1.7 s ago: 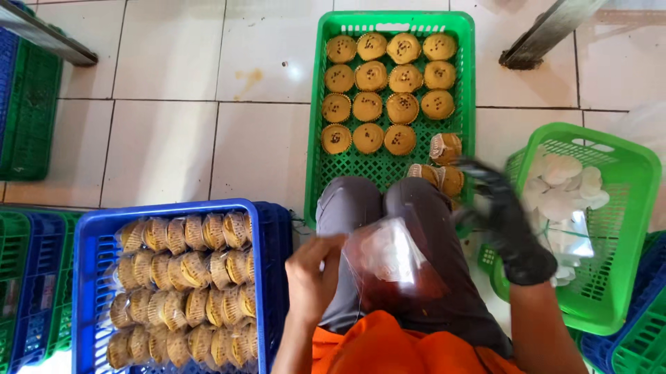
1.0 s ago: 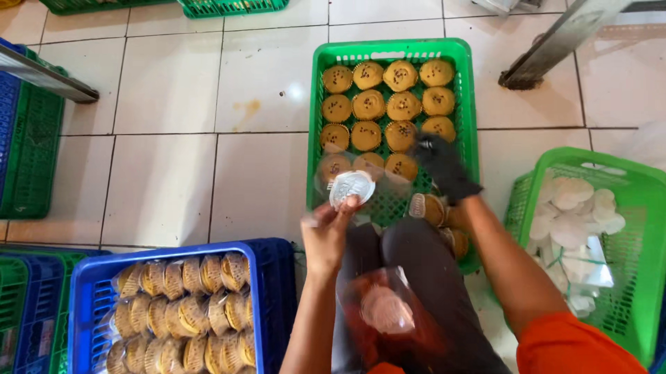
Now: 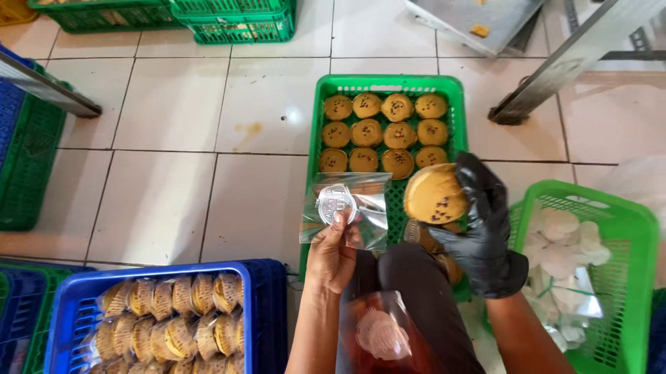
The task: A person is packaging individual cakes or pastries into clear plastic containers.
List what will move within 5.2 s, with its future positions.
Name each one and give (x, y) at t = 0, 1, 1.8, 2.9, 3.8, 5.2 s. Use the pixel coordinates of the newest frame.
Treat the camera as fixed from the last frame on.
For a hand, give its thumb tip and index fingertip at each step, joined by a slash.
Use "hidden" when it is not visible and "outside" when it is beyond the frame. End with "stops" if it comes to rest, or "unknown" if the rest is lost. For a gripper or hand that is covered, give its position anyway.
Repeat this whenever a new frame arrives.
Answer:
chocolate chip cake: (436, 194) (418, 272) (411, 271) (413, 276) (390, 264) (419, 200)
clear plastic bag with logo: (342, 207) (357, 254) (362, 250) (368, 250) (386, 258) (417, 200)
left hand: (342, 215)/(352, 217) (404, 284)/(395, 246) (391, 267)/(396, 249) (401, 273)/(400, 248) (421, 289)/(410, 267) (335, 319)/(338, 315)
right hand: (411, 215)/(458, 169) (394, 283)/(435, 242) (421, 296)/(413, 271) (417, 299)/(440, 262) (414, 278)/(422, 266) (425, 196)/(443, 176)

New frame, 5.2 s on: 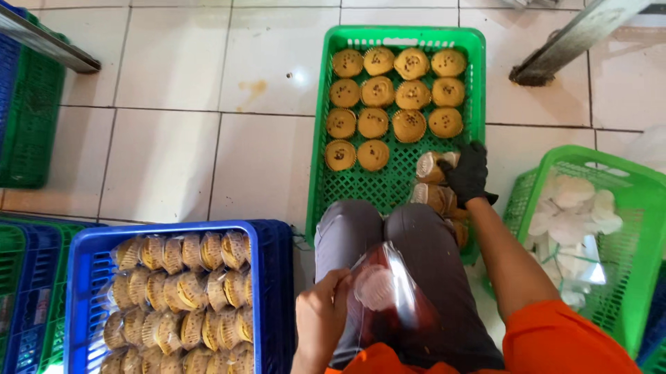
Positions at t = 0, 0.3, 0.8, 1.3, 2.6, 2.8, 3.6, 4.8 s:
chocolate chip cake: (373, 155) (373, 155) (373, 155) (373, 155) (405, 181) (415, 195) (401, 220) (401, 219)
clear plastic bag with logo: (376, 288) (388, 289) (382, 259) (344, 163) (344, 164) (353, 177) (355, 191) (396, 207)
left hand: (346, 281)/(349, 277) (352, 275)/(364, 263) (362, 259)/(363, 224) (341, 168)/(352, 172) (348, 172)/(357, 173) (372, 188)/(377, 188) (399, 221)/(392, 203) (399, 223)/(390, 202)
right hand: (439, 163)/(458, 142) (470, 170)/(479, 147) (401, 228)/(396, 202) (373, 145)/(385, 139) (395, 186)/(439, 148) (394, 195)/(445, 162) (404, 247)/(435, 187) (397, 230)/(413, 207)

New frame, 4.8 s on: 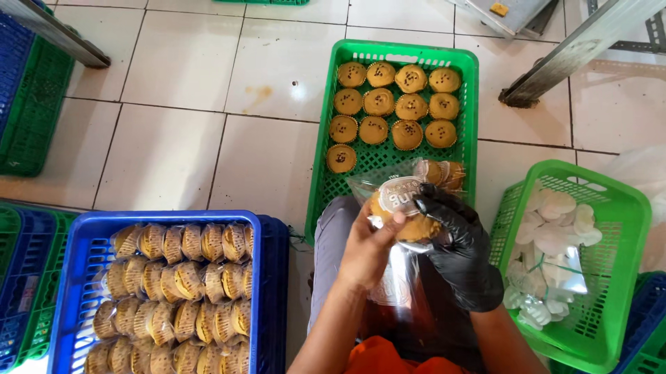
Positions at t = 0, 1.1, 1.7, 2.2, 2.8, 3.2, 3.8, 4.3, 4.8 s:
chocolate chip cake: (406, 209) (407, 174) stops
chocolate chip cake: (340, 158) (340, 158) (340, 158) (340, 158) (340, 158) (340, 158) (340, 158) (381, 138) (410, 180)
clear plastic bag with logo: (401, 198) (406, 174) stops
clear plastic bag with logo: hidden (379, 274) (379, 270) (376, 279) (376, 239) (312, 163) (288, 164) (308, 157) (349, 165)
left hand: (404, 211)/(394, 195) (350, 277)/(342, 273) (332, 269)/(344, 262) (350, 277)/(341, 268) (352, 250)/(360, 246) (321, 180)/(325, 183) (295, 176)/(298, 172) (314, 168)/(319, 165) (362, 182)/(364, 180)
right hand: (402, 219)/(418, 196) (402, 171)/(409, 154) (471, 169)/(484, 144) (469, 201)/(478, 172) (395, 238)/(391, 204) (368, 139)/(362, 130) (341, 178)/(342, 132) (374, 158)/(386, 123) (398, 202)/(422, 156)

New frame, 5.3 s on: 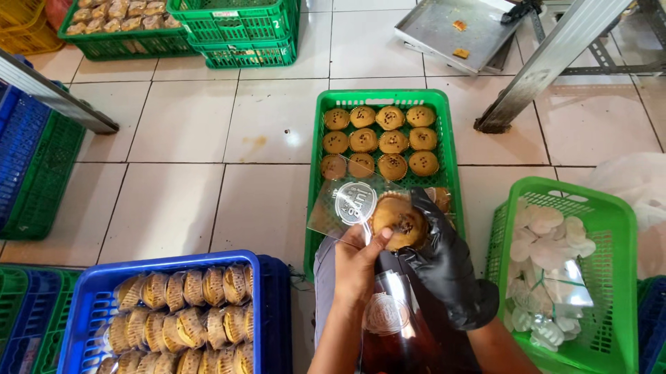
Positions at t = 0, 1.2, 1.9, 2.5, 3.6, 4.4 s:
chocolate chip cake: (399, 221) (392, 190) (382, 208) (378, 203) (378, 203) hidden
clear plastic bag with logo: (355, 204) (386, 190) (379, 208) (376, 204) (376, 204) hidden
clear plastic bag with logo: hidden hidden (370, 308) (365, 301) (325, 174) (318, 176)
left hand: (398, 229)/(389, 224) (417, 227)/(410, 231) (342, 312)/(329, 310) (322, 295)/(326, 286) (326, 183)/(329, 188) (315, 188)/(320, 187)
right hand: (391, 240)/(406, 198) (398, 191)/(395, 161) (397, 214)/(380, 199) (407, 214)/(402, 183) (382, 153)/(395, 139) (379, 166)/(402, 133)

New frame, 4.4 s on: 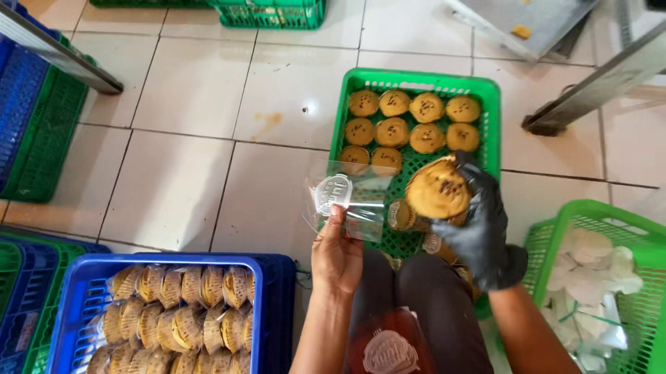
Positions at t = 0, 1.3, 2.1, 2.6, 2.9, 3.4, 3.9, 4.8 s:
chocolate chip cake: (438, 190) (440, 302) (448, 330) (455, 332) (456, 328) (455, 331) (451, 332) (455, 373)
clear plastic bag with logo: (340, 197) (400, 254) (398, 278) (402, 281) (402, 283) (400, 282) (398, 282) (423, 325)
left hand: (335, 212)/(343, 211) (448, 309)/(438, 297) (433, 315)/(431, 288) (410, 295)/(433, 295) (404, 294)/(433, 302) (412, 303)/(430, 308) (435, 333)/(434, 301) outside/(457, 344)
right hand: (419, 195)/(457, 159) (419, 309)/(467, 265) (440, 359)/(469, 297) (417, 355)/(464, 293) (417, 348)/(460, 301) (426, 357)/(472, 292) (430, 373)/(470, 294) outside/(464, 330)

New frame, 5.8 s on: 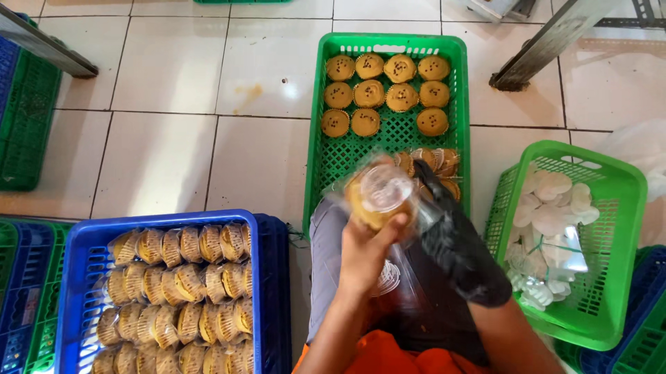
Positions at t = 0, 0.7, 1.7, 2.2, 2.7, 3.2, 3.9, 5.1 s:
chocolate chip cake: (381, 198) (365, 154) (368, 168) (368, 168) (368, 168) (368, 168) hidden hidden
chocolate chip cake: (433, 122) (433, 122) (433, 122) (433, 122) (431, 116) (425, 131) (414, 177) (399, 193)
clear plastic bag with logo: (384, 192) (362, 154) (366, 168) (366, 168) (366, 168) (366, 168) hidden hidden
clear plastic bag with logo: hidden (366, 270) (360, 241) (342, 182) (288, 158) (324, 141) (346, 160) (364, 172)
left hand: (411, 206)/(397, 200) (352, 277)/(326, 266) (330, 248)/(331, 247) (351, 194)/(353, 198) (299, 158)/(300, 156) (329, 142)/(336, 139) (364, 176)/(370, 178) (407, 198)/(398, 188)
right hand: (407, 229)/(428, 176) (360, 152)/(368, 134) (381, 241)/(380, 193) (430, 111)/(430, 111) (411, 125)/(444, 106) (406, 145)/(447, 96) (390, 203)/(428, 150) (391, 218)/(415, 170)

